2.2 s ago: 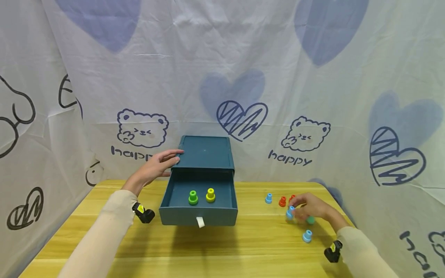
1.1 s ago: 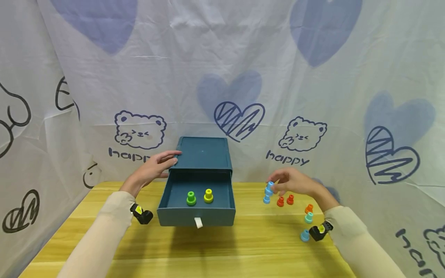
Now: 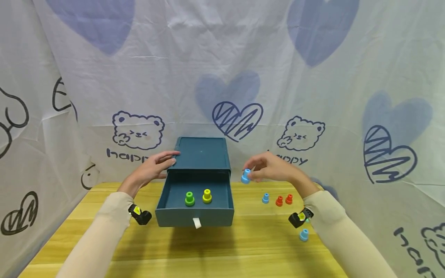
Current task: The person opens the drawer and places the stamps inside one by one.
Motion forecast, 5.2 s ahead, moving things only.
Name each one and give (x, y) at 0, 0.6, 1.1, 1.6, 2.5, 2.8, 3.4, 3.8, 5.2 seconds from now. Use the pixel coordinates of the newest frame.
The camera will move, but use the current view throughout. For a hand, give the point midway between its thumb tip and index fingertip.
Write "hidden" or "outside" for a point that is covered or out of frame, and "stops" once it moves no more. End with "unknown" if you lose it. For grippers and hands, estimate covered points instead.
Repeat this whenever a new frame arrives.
light blue stamp: (246, 176) (229, 175) (220, 178) (217, 182) (216, 192) stops
right hand: (243, 173) (226, 171) (218, 173) (214, 179) (214, 185) (218, 180) (224, 178) (220, 183) (207, 222)

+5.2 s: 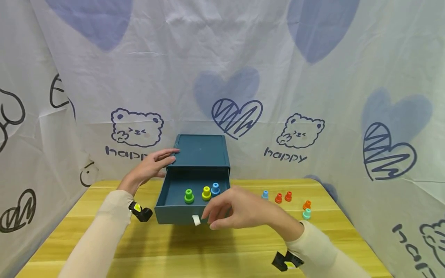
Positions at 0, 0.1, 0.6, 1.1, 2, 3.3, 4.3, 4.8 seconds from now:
teal drawer with white pull tab: (194, 208) (194, 208) (194, 208) (194, 208) (194, 204) (194, 195) (196, 181) (198, 175)
right hand: (207, 220) (206, 222) (200, 221) (196, 220) (195, 214) (196, 205) (196, 190) (197, 182)

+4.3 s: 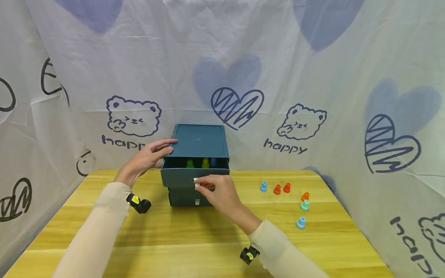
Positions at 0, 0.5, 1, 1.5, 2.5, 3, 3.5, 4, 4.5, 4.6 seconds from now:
right hand: (195, 182) (196, 174) (195, 171) (196, 171) (223, 183) (227, 185) (207, 186) (196, 185) stops

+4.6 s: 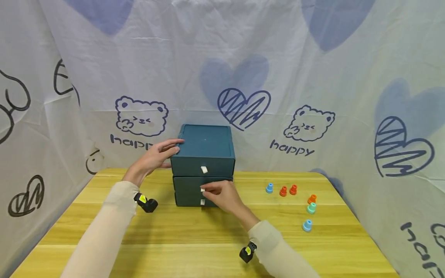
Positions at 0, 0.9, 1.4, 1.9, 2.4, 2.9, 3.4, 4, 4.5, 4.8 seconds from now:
teal drawer with white pull tab: (202, 186) (201, 191) (202, 196) (202, 200) (201, 206) (200, 213) stops
right hand: (201, 188) (201, 198) (201, 205) (201, 210) (200, 216) (199, 224) (199, 227) (200, 227) (221, 228) (241, 221)

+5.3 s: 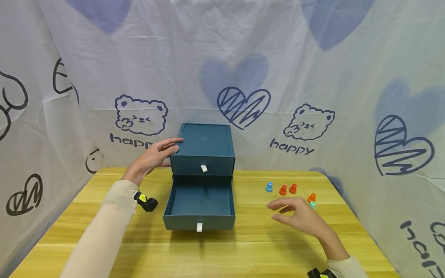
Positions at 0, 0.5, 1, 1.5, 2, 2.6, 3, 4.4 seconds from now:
right hand: (265, 208) (285, 204) (296, 207) (301, 211) (303, 214) (302, 217) (300, 219) (296, 215)

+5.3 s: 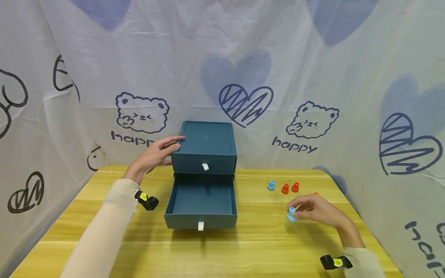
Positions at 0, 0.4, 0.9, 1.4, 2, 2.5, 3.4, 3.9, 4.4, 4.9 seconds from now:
light blue stamp: (292, 215) (282, 212) (268, 210) (254, 203) (242, 196) (236, 195) (218, 196) (210, 196) (200, 197) (194, 200)
right hand: (285, 209) (276, 208) (262, 204) (249, 199) (238, 193) (231, 192) (214, 193) (207, 193) (197, 193) (193, 196)

